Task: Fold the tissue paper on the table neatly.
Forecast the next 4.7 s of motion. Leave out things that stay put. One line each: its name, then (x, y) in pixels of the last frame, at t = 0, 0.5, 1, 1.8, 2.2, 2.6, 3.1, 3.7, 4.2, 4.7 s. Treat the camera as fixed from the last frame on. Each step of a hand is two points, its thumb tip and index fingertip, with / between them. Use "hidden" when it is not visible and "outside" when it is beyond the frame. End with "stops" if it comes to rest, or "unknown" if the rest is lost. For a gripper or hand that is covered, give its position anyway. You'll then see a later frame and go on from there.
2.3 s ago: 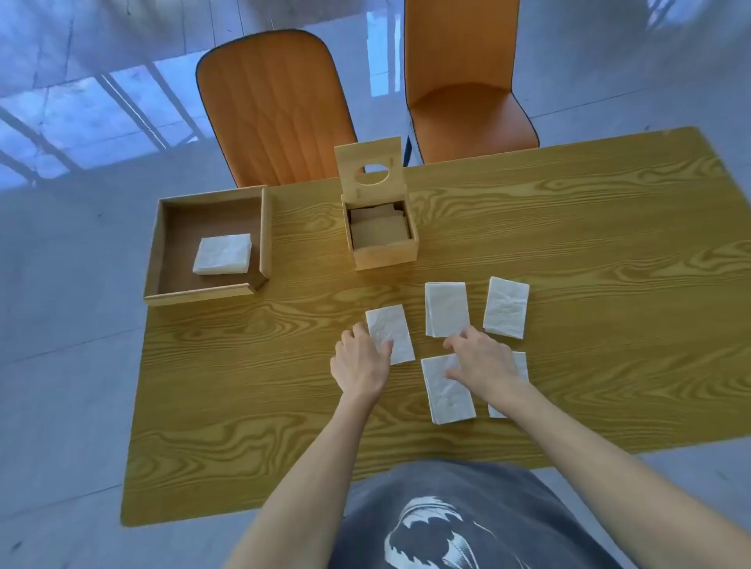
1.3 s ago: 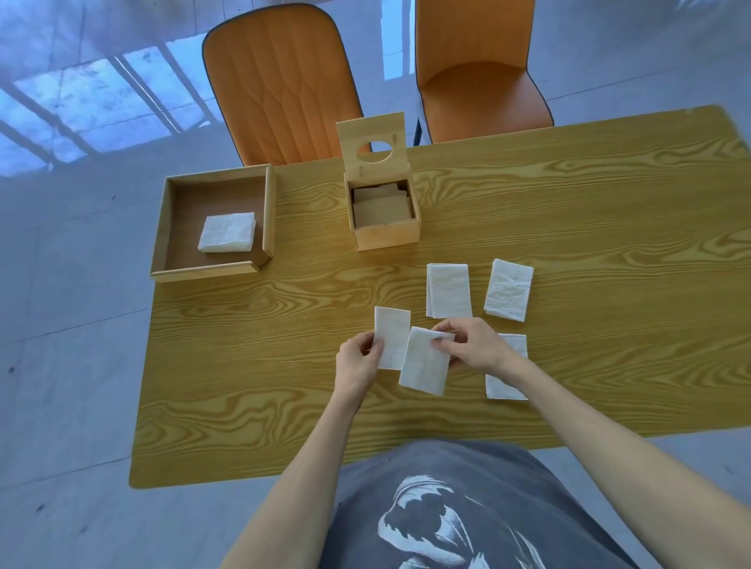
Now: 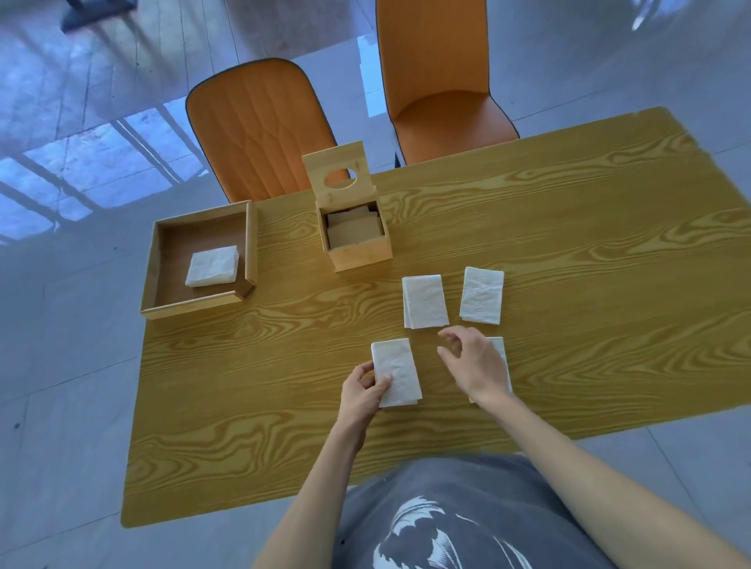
folded white tissue: (397, 372) (413, 377) (407, 372) hidden hidden hidden hidden hidden hidden hidden
folded white tissue: (498, 363) (498, 363) (479, 371) (405, 370) (401, 369) (394, 360) (387, 354) (385, 356) (385, 357) hidden
folded white tissue: (425, 302) (425, 302) (425, 302) (425, 302) (425, 302) (425, 302) (425, 302) (426, 307) (417, 303) (389, 356)
left hand: (392, 374)/(381, 364) (408, 378)/(395, 367) (401, 372)/(390, 363) (387, 369)/(389, 365) (392, 366)/(390, 364) (388, 364)/(379, 356) (378, 357)/(370, 352) (376, 359)/(367, 352) (373, 357)/(367, 353) (366, 352)/(371, 352)
right hand: (441, 347)/(441, 332) (486, 356)/(502, 331) (478, 350)/(485, 342) (404, 347)/(405, 347) (400, 345)/(408, 343) (426, 306)/(427, 302) (428, 284)/(431, 269) (433, 288)/(430, 281) (417, 279)/(428, 295) (388, 330)/(396, 343)

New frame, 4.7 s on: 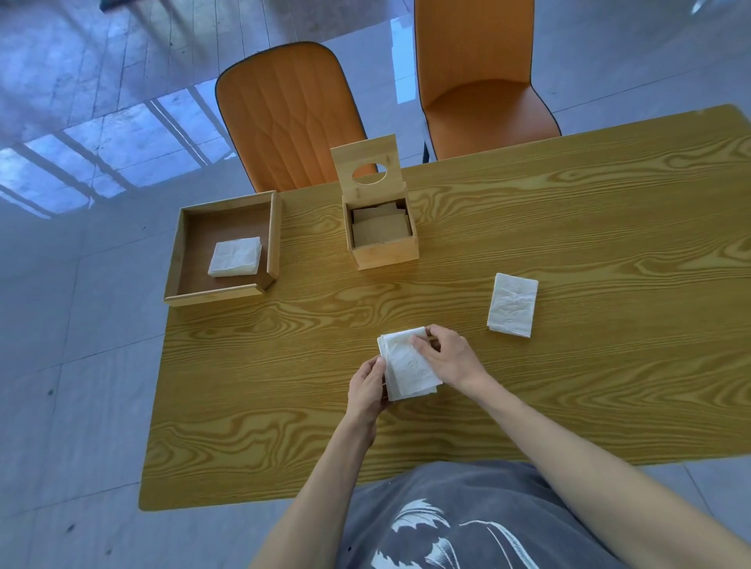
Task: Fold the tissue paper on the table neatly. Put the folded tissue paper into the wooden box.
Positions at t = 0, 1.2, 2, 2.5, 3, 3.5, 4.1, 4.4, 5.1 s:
folded white tissue: (513, 305) (505, 306) (439, 330) (412, 352) (406, 342) (400, 329) (396, 336) (397, 337) (380, 226)
left hand: (386, 358)/(391, 357) (407, 356)/(394, 346) (397, 357)/(389, 351) (389, 352)/(393, 353) (407, 352)/(392, 342) (389, 345)/(374, 319) (381, 353)/(382, 327) (380, 350)/(380, 329) (356, 218)/(352, 215)
right hand: (410, 337)/(418, 350) (505, 301)/(532, 299) (447, 319)/(448, 317) (418, 342)/(423, 341) (412, 337)/(430, 317) (415, 335)/(415, 323) (415, 338)/(410, 316) (418, 334)/(414, 321) (401, 222)/(402, 205)

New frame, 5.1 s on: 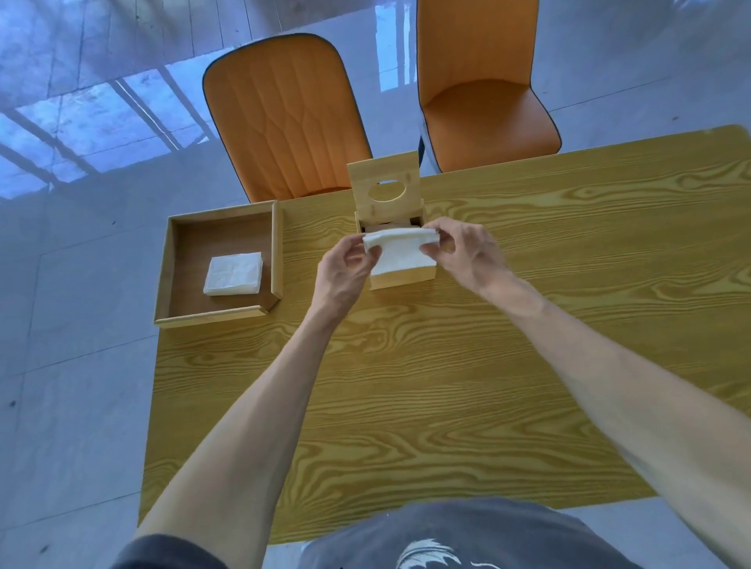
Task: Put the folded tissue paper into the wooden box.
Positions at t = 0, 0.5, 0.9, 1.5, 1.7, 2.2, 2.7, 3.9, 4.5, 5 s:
stack of white tissues: (233, 273) (233, 273) (233, 273) (233, 273) (233, 273) (233, 273) (228, 271) (221, 277) (224, 286) (236, 268)
left hand: (379, 245)/(372, 239) (369, 227)/(362, 224) (368, 232)/(362, 229) (370, 246)/(356, 242) (363, 254)/(356, 254) (232, 271)/(235, 270) (203, 271)/(198, 263) (207, 281)/(203, 262) (207, 293)/(210, 284) (217, 274)/(217, 263)
right hand: (426, 248)/(426, 228) (417, 231)/(422, 215) (415, 218)/(419, 219) (424, 225)/(422, 216) (414, 221)/(428, 218) (274, 239)/(287, 240) (244, 275)/(234, 270) (233, 268)/(229, 260) (244, 275)/(239, 272) (256, 260)/(253, 249)

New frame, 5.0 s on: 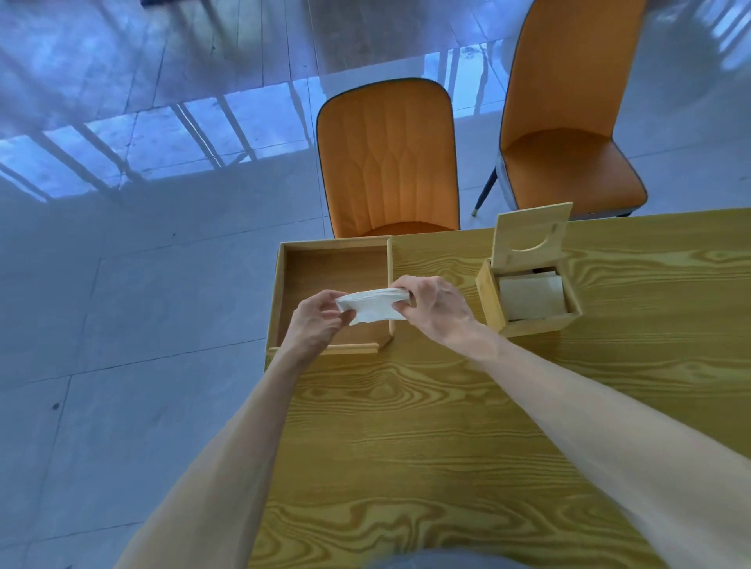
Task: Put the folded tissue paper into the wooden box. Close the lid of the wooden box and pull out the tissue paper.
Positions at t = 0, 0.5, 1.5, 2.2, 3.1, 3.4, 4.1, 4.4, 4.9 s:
stack of white tissues: (374, 305) (507, 320) (596, 285) (607, 282) (607, 282) (607, 282) (607, 282) (607, 282) hidden
wooden box lid with oval hole: (529, 238) (529, 238) (529, 238) (536, 237) (552, 259) (556, 273) (553, 285) stops
left hand: (358, 310)/(353, 298) (458, 306)/(449, 298) (513, 273)/(499, 276) (508, 280)/(487, 241) (518, 255)/(500, 257) (515, 277)/(499, 269) (513, 295)/(490, 276) (514, 296)/(493, 272) (526, 294)/(490, 272)
right hand: (399, 300)/(393, 288) (507, 308)/(508, 286) (571, 268)/(569, 267) (564, 259)/(576, 221) (585, 250)/(566, 253) (581, 274)/(575, 264) (574, 291)/(571, 278) (571, 293)/(567, 280) (525, 280)/(519, 266)

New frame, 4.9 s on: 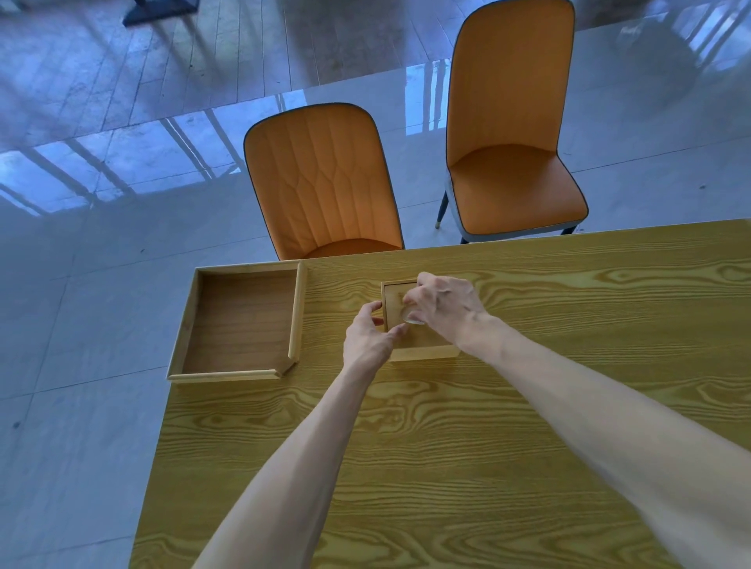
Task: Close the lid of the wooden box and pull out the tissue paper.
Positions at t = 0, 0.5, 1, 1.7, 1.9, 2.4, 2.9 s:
right hand: (404, 307)/(403, 293) (401, 305)/(398, 296) (409, 299)/(413, 303) (427, 303)/(430, 302) (435, 304)/(434, 303) (417, 307)/(422, 304) (423, 297)/(423, 297)

